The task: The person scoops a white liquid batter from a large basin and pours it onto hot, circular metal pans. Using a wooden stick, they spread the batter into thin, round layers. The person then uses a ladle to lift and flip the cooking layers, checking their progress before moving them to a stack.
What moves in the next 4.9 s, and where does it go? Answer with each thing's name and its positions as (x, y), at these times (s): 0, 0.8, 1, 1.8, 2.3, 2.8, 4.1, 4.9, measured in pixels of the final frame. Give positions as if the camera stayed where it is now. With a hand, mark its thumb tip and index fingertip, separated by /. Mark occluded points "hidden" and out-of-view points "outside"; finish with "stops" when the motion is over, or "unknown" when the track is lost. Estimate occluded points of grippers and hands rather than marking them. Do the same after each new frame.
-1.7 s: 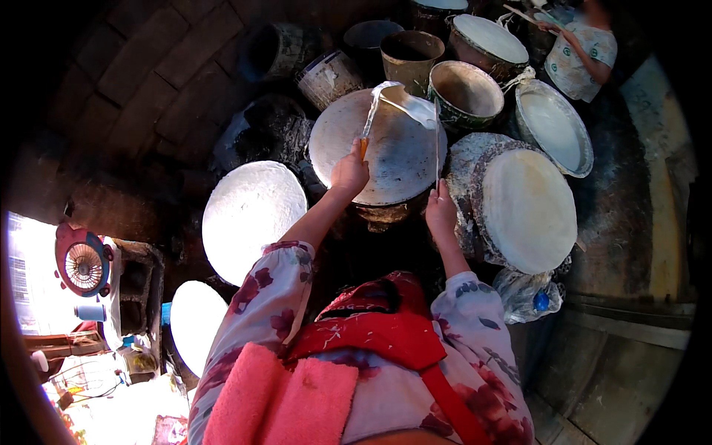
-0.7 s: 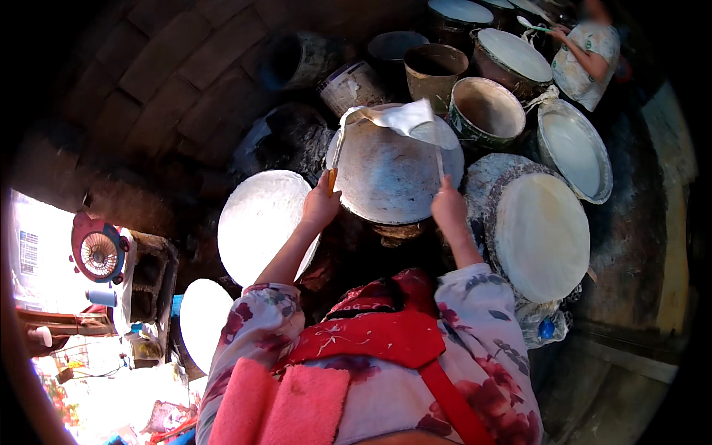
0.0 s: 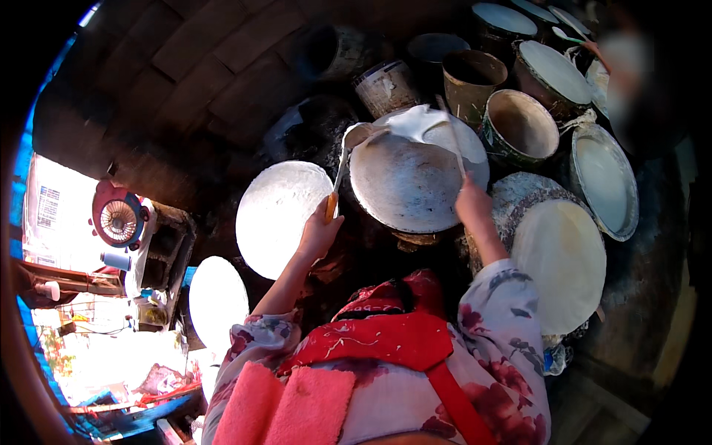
metal ladle with orange handle: (339, 178) (328, 201) (321, 210) (323, 225) (323, 234) (338, 247) (304, 259) (332, 252)
flat wooden stick: (453, 139) (439, 143) (412, 162) (400, 180) (428, 177) (450, 186) (383, 236) (465, 210)
left hand: (345, 217)/(331, 198) (334, 246)/(323, 231) (329, 251)/(320, 239) (332, 262)/(329, 257) (334, 271)/(332, 267) (348, 292)/(337, 278) (308, 301)/(311, 288) (326, 288)/(333, 286)
right hand: (457, 194)/(463, 176) (460, 177)/(460, 160) (459, 192)/(456, 170) (461, 198)/(450, 180) (478, 192)/(464, 177) (486, 213)/(476, 197) (408, 289)/(407, 284) (469, 272)/(468, 272)

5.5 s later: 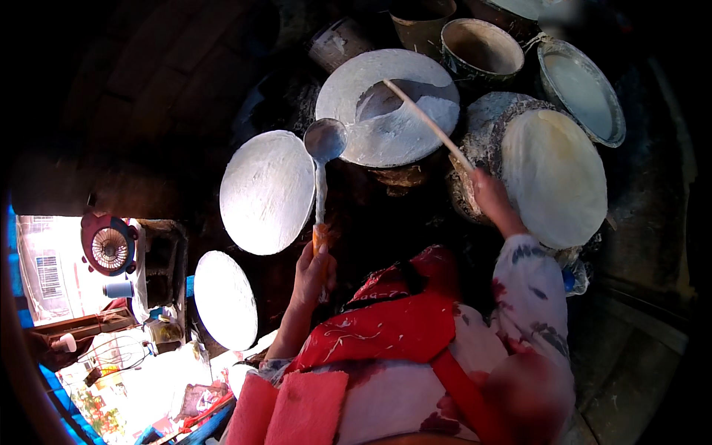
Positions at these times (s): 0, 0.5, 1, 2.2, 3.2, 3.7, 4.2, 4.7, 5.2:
metal ladle with orange handle: (320, 200) (310, 211) (314, 204) (316, 188) (310, 175) (316, 163) (319, 168) (294, 193) (276, 268)
flat wooden stick: (429, 125) (387, 90) (454, 94) (404, 99) (437, 138) (374, 116) (415, 121) (333, 134) (403, 170)
left hand: (324, 244)/(330, 244) (318, 254)/(325, 252) (316, 247)/(329, 241) (337, 219)/(338, 216) (321, 214)/(324, 210) (327, 193)/(329, 190) (330, 199)/(332, 197) (305, 224)/(319, 212) (292, 305)/(301, 285)
right hand: (471, 177)/(473, 176) (451, 128)/(450, 126) (461, 152)/(462, 145) (460, 123)/(458, 114) (445, 194)/(446, 184) (413, 158)/(414, 152) (439, 179)/(439, 174) (399, 194)/(396, 185) (433, 179)/(431, 171)

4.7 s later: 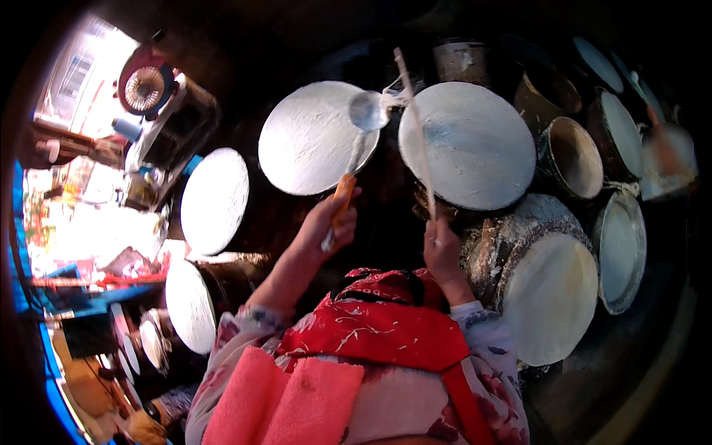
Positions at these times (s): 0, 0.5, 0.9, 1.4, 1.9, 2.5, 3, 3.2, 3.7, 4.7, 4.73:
metal ladle with orange handle: (354, 161) (292, 213) (266, 298) (257, 309) (245, 267) (239, 236) (233, 275) (227, 283) (252, 270) (279, 347) (277, 351)
flat wooden stick: (417, 136) (447, 205) (482, 176) (473, 199) (420, 186) (383, 112) (322, 62) (304, 37) (670, 168) (541, 201) (544, 199)
thin round white cooked wrapper: (316, 138) (316, 138) (316, 138) (316, 138) (316, 138) (316, 138) (315, 139) (294, 133) (518, 236) (555, 303) (555, 303)
left hand: (345, 194)/(362, 192) (285, 254)/(303, 242) (269, 323)/(278, 317) (270, 337)/(276, 327) (256, 301)/(263, 291) (248, 270)/(256, 258) (246, 305)/(253, 294) (240, 311)/(246, 301) (258, 301)/(267, 293) (291, 384)/(298, 369) (291, 389)/(298, 373)
right hand: (433, 223)/(436, 214) (464, 230)/(467, 222) (473, 233)/(476, 227) (471, 251)/(475, 249) (442, 238)/(450, 230) (390, 142)/(404, 147) (354, 106)/(362, 108) (329, 105)/(335, 109) (621, 232)/(619, 219) (536, 256)/(537, 257) (539, 255)/(538, 256)

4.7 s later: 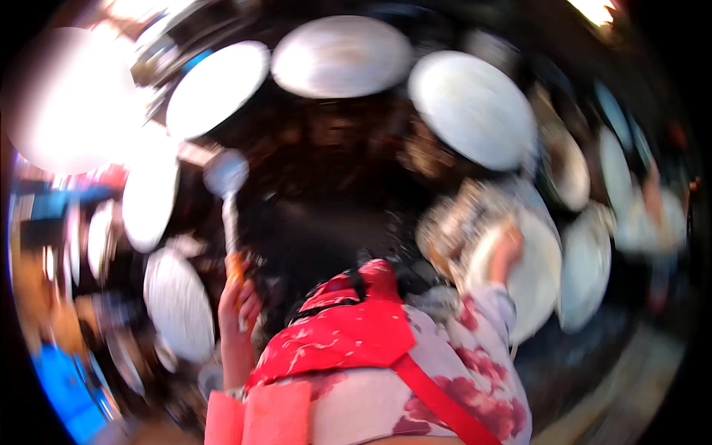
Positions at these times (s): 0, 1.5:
metal ladle with orange handle: (231, 231) (244, 423)
flat wooden stick: (526, 178) (249, 336)
left hand: (234, 280)/(245, 265) (259, 430)/(258, 429)
right hand: (510, 226)/(508, 229) (280, 321)/(286, 313)

